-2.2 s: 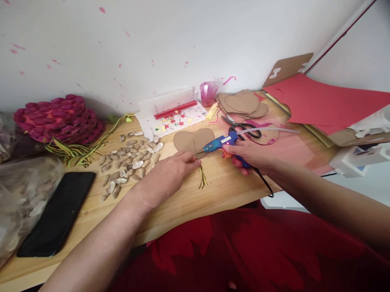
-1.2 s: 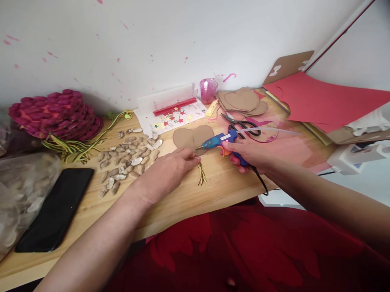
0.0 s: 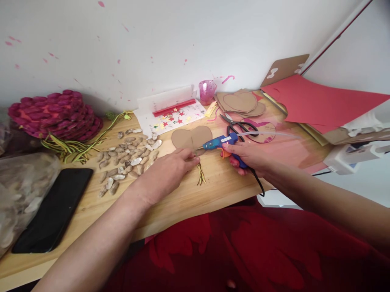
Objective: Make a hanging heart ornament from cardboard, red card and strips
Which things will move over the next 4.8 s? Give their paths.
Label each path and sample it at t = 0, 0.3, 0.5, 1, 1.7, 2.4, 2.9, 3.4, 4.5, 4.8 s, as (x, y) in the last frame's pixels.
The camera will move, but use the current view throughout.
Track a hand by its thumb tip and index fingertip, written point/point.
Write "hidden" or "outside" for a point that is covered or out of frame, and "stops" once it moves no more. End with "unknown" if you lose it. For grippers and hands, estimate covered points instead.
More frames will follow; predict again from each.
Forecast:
blue hot glue gun: (224, 142) (224, 143) (223, 140) (222, 141) (223, 144) (221, 140) (217, 132) (219, 136) (220, 118) (218, 118)
left hand: (194, 165)/(200, 163) (194, 165)/(201, 164) (194, 165)/(200, 164) (194, 166)/(201, 164) (191, 167)/(200, 166) (192, 167)/(200, 166) (193, 167)/(200, 166) (194, 167)/(201, 166) (187, 160)/(202, 150) (184, 147)/(189, 136)
right hand: (222, 146)/(226, 152) (222, 146)/(225, 153) (221, 144)/(226, 150) (220, 145)/(223, 151) (221, 148)/(224, 153) (219, 144)/(223, 148) (216, 135)/(219, 142) (216, 140)/(220, 144) (215, 120)/(220, 129) (212, 122)/(215, 128)

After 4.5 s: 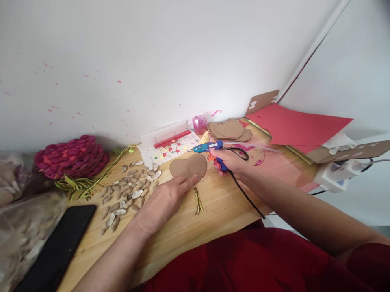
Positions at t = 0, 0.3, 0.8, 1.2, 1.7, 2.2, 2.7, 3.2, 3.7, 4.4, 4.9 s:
blue hot glue gun: (211, 148) (210, 148) (227, 140) (237, 136) (248, 127) (252, 125) (239, 133) (237, 134) (239, 136) (236, 137) (222, 145)
small pink ribbon strip: hidden hidden hidden hidden hidden (207, 143) (225, 148) (219, 155) (226, 159) (221, 161) (206, 153)
left hand: (184, 189)/(198, 178) (182, 176)/(186, 165) (184, 176)/(188, 170) (187, 178)/(192, 171) (207, 147)/(206, 147) (208, 143)/(208, 146) (232, 150)/(220, 149) (221, 157)/(215, 159) (230, 164)/(223, 166) (232, 160)/(221, 165) (221, 155)/(210, 160)
right hand: (208, 150)/(213, 157) (204, 152)/(208, 157) (221, 141)/(223, 150) (230, 135)/(229, 143) (240, 129)/(240, 134) (241, 130)/(241, 135) (229, 147)/(228, 145) (230, 148)/(228, 144) (231, 150)/(231, 146) (227, 149)/(226, 147) (213, 165)/(211, 156)

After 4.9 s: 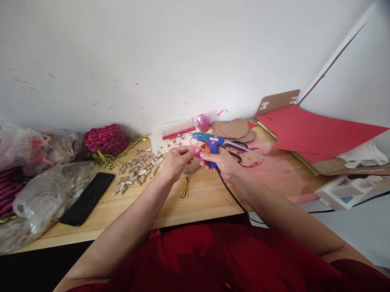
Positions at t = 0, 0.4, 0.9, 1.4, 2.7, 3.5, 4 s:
blue hot glue gun: (211, 141) (202, 140) stops
small pink ribbon strip: (195, 146) (188, 144) (187, 144) (185, 144) (187, 146) (192, 150) (187, 151)
left hand: (204, 149)/(199, 154) (195, 147)/(192, 152) (192, 147)/(189, 151) (189, 145)/(187, 150) (193, 148)/(192, 153) (194, 153)/(194, 154) (190, 146)/(187, 152)
right hand: (197, 157)/(201, 150) (187, 157)/(192, 149) (185, 156)/(188, 151) (187, 152)/(189, 150) (186, 156)/(188, 153) (188, 158)/(189, 152) (188, 153)/(192, 150)

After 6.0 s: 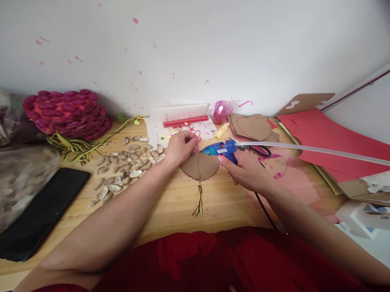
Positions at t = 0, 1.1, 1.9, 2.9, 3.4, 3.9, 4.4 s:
right hand: (219, 156)/(227, 167) (221, 161)/(233, 172) (221, 159)/(229, 170) (220, 156)/(224, 165) stops

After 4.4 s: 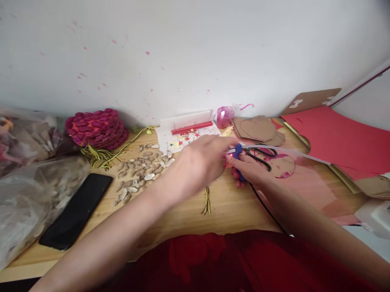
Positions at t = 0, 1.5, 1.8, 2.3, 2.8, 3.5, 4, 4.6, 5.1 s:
left hand: (218, 160)/(230, 156) (200, 153)/(211, 143) stops

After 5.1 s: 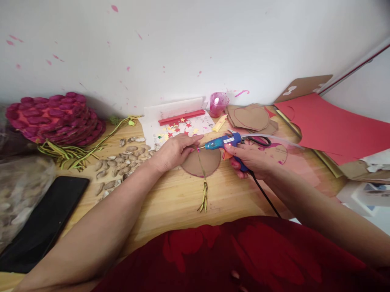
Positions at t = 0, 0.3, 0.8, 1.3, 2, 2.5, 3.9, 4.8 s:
right hand: (223, 145)/(228, 152) (220, 146)/(226, 152) (222, 149)/(228, 157) (224, 149)/(231, 157) (223, 147)/(230, 154) (225, 150)/(232, 158) (222, 154)/(231, 162) (222, 155)/(233, 165)

